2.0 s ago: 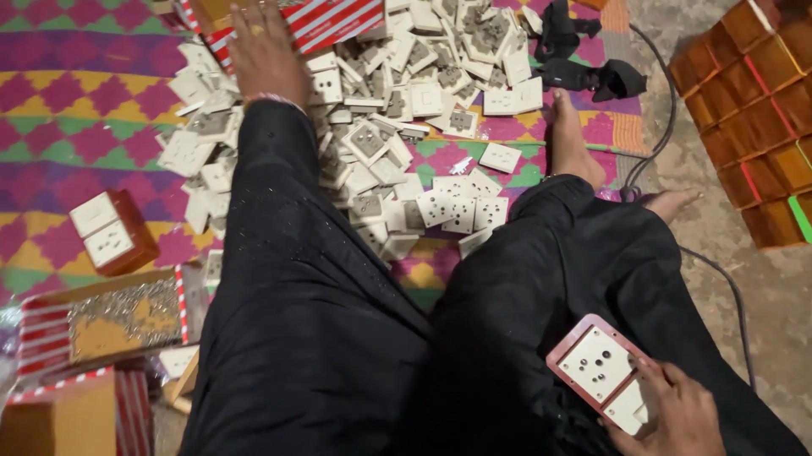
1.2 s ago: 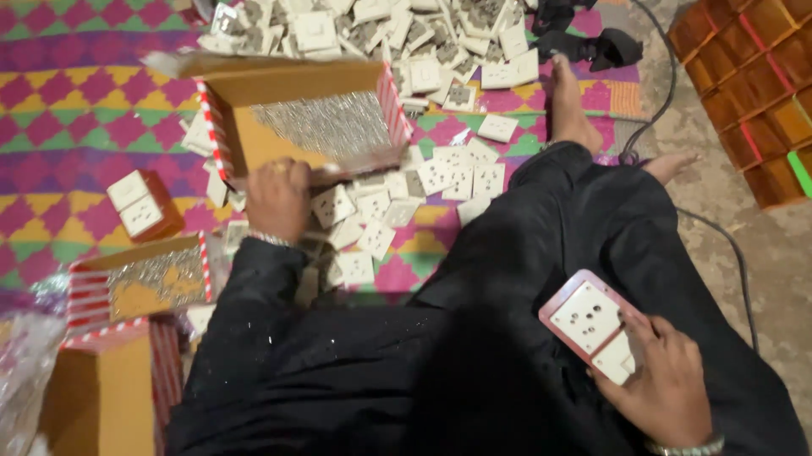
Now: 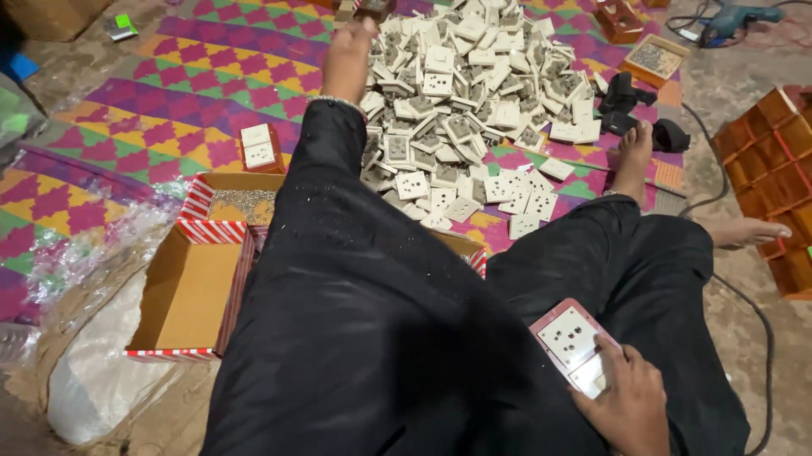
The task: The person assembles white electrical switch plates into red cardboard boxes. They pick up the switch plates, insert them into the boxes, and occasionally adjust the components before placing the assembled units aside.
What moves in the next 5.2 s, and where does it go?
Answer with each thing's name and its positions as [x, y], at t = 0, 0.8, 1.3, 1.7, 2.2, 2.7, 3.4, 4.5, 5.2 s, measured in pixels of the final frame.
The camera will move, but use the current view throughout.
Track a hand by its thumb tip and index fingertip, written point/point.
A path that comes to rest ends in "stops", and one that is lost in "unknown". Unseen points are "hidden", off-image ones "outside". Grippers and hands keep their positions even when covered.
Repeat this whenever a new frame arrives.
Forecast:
red plate with white socket and switch: [581, 353] [571, 352] [558, 340] [547, 339] [539, 377] [533, 360] [561, 340] [559, 357] [568, 361]
small cardboard box of nuts: hidden hidden hidden hidden [391, 36] [380, 22] [479, 191] [498, 234] [498, 234]
left hand: [376, 41]/[375, 44] [361, 90]/[341, 70] [316, 75]/[322, 89] [370, 65]/[351, 65] [389, 43]/[384, 35] [384, 44]/[382, 36] [462, 208]/[465, 197] [518, 331]/[527, 328] [420, 278]/[419, 274]
right hand: [573, 388]/[601, 334] [562, 389]/[592, 341] [551, 375]/[581, 329] [541, 372]/[569, 327] [550, 406]/[556, 365] [552, 384]/[548, 355] [556, 371]/[585, 325] [555, 387]/[588, 343] [554, 398]/[582, 350]

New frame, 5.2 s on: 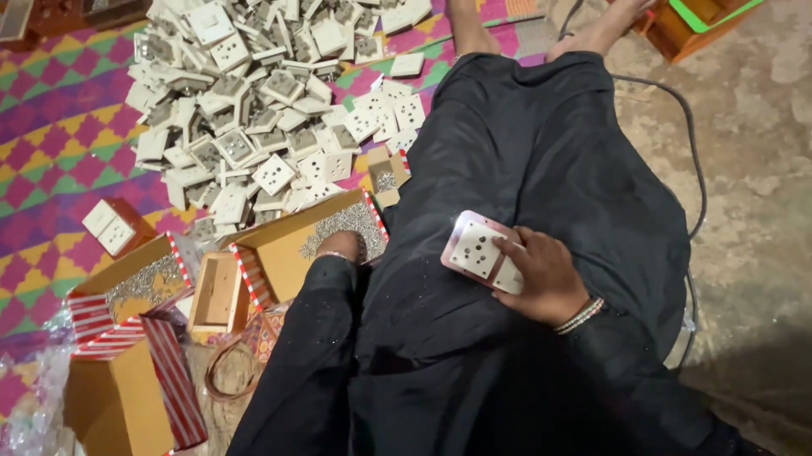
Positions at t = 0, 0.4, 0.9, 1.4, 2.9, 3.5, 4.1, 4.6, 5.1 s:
red plate with white socket and switch: [490, 255] [487, 249] [488, 247] [490, 251] [492, 243] stops
left hand: [357, 248]/[357, 245] [339, 230]/[333, 225] [395, 216]/[394, 211] [465, 220]/[467, 213] [346, 257]/[342, 245] [337, 238]/[334, 235] [382, 253]/[383, 248] [388, 222]/[389, 216] [460, 236]/[456, 235]

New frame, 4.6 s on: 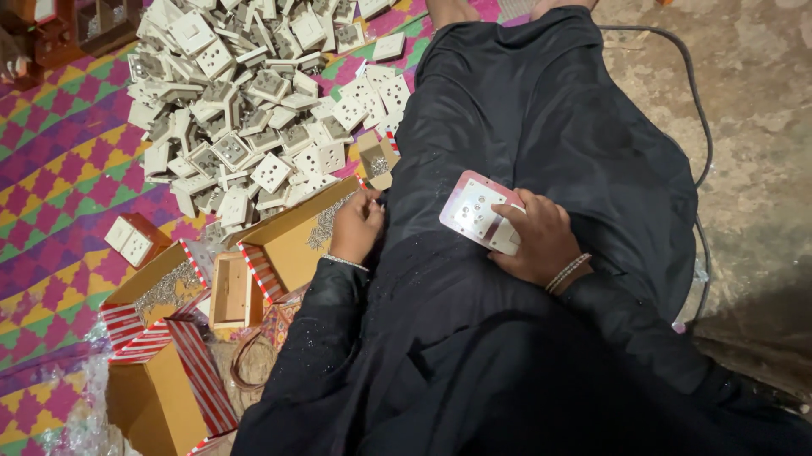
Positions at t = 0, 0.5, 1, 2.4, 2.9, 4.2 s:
red plate with white socket and switch: [486, 215] [488, 213] [492, 211] [486, 210] [488, 208] [506, 210]
left hand: [383, 210]/[384, 205] [450, 214]/[446, 214] [453, 233]/[458, 201] [449, 211]/[463, 203] [450, 205]/[464, 201] [374, 180]/[375, 170]
right hand: [494, 256]/[494, 204] [494, 255]/[492, 204] [496, 250]/[505, 195] [475, 247]/[463, 206] [479, 243]/[462, 206] [516, 189]/[499, 172]

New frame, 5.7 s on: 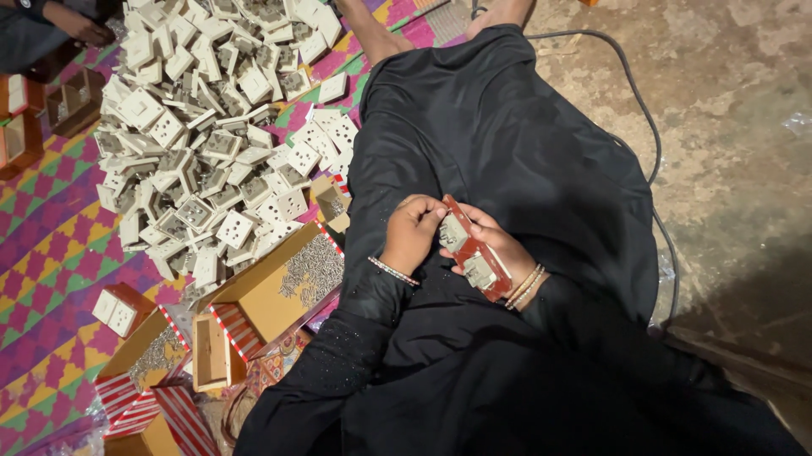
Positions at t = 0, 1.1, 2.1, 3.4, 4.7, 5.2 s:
left hand: [441, 211]/[441, 210] [442, 211]/[438, 212] [433, 218]/[447, 213] [334, 208]/[334, 205] [382, 224]/[385, 222] [426, 232]/[426, 232]

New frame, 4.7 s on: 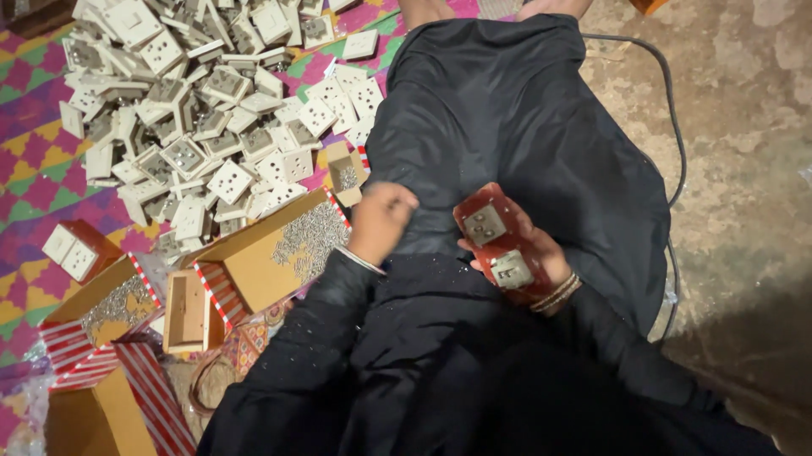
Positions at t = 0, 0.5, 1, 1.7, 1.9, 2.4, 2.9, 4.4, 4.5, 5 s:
left hand: [404, 201]/[407, 200] [453, 218]/[452, 218] [456, 220]/[450, 221] [452, 227]/[449, 226] [454, 233]/[450, 231] [455, 231]/[453, 227] [454, 231]/[454, 225] stops
right hand: [526, 223]/[491, 194] [525, 229]/[483, 199] [528, 223]/[471, 216] [530, 224]/[471, 223] [530, 223]/[471, 225] [530, 223]/[471, 224] [530, 223]/[471, 224] [529, 226]/[471, 218] stops

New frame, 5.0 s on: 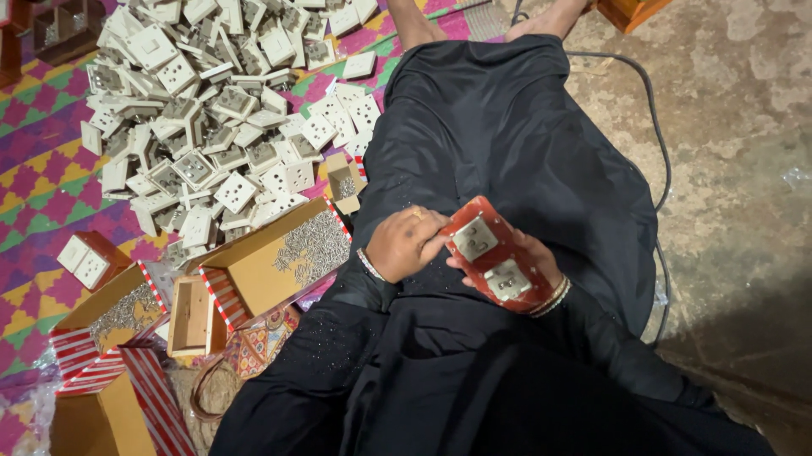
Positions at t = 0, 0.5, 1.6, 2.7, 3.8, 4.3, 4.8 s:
red plate with white socket and switch: [492, 255] [473, 238] [466, 228] [458, 225] stops
left hand: [444, 232]/[446, 220] [436, 231]/[441, 234] [335, 238]/[331, 233] [327, 223]/[324, 222] [453, 210]/[454, 208] [458, 230]/[460, 214] [331, 225]/[326, 223]
right hand: [516, 229]/[466, 218] [460, 265]/[453, 221] [478, 273]/[479, 215] [471, 267]/[475, 226] stops

